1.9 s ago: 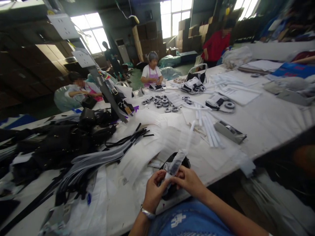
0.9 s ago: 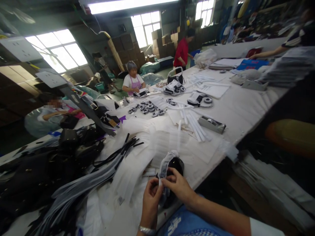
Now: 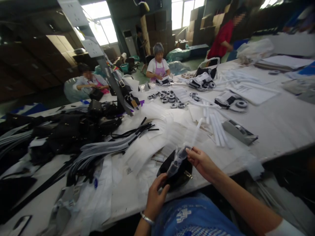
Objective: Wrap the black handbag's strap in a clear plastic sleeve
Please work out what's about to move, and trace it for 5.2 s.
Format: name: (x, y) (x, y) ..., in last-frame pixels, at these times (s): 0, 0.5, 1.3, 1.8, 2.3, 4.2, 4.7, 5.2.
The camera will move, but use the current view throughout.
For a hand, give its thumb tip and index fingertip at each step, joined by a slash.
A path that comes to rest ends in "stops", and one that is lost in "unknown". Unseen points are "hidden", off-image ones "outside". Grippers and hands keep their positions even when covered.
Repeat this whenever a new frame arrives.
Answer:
black handbag with wrapped strap: (175, 172) (177, 165) (181, 168) (181, 168) (181, 168) (180, 163) (176, 158) (176, 168)
clear plastic strap sleeve: (176, 163) (179, 165) (181, 159) (181, 159) (181, 159) (183, 161) (179, 161) (175, 162)
small white paper strip: hidden (157, 159) (150, 166) (146, 174) (160, 177) hidden hidden (174, 178)
left hand: (168, 185)/(168, 175) (156, 164)/(156, 163) (145, 165)/(147, 166) (142, 170)/(146, 170) (155, 173)/(156, 163) (176, 168)/(179, 163) (165, 164)/(171, 158) (171, 175)/(175, 163)
right hand: (187, 150)/(186, 148) (194, 155)/(194, 149) (154, 175)/(153, 164) (150, 179)/(148, 177) (162, 176)/(160, 179) unknown

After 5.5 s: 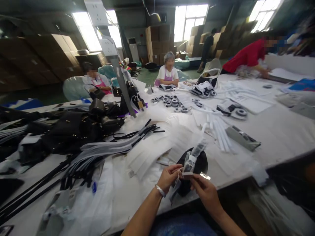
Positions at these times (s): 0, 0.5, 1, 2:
small white paper strip: (187, 174) (180, 174) (182, 170) hidden
left hand: (181, 171)/(182, 166) (179, 172)/(179, 163) (181, 173)/(178, 163) (179, 183)/(171, 171)
right hand: (191, 179)/(188, 175) (190, 177)/(187, 174) (190, 176)/(186, 174) (189, 166)/(189, 166)

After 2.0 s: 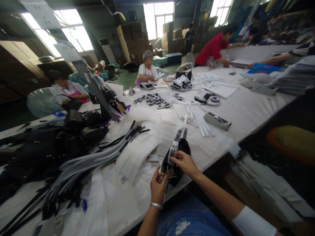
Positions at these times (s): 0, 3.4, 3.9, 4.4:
black handbag with wrapped strap: (176, 161) (148, 95) stops
right hand: (172, 157)/(173, 157) (200, 130)/(197, 132) (221, 143)/(218, 142) (233, 139)/(233, 136)

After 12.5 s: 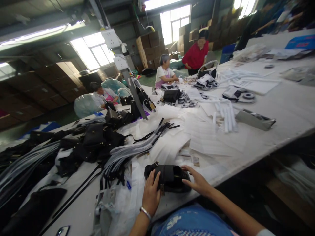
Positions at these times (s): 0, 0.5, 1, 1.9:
clear plastic sleeve: hidden (146, 199) (146, 199) (161, 208)
left hand: (160, 187)/(159, 174) (159, 181)/(160, 185) (151, 176)/(157, 174) (166, 204)/(166, 210)
right hand: (185, 180)/(182, 167) (182, 179)/(172, 168) (174, 170)/(171, 172) (175, 164)/(173, 167)

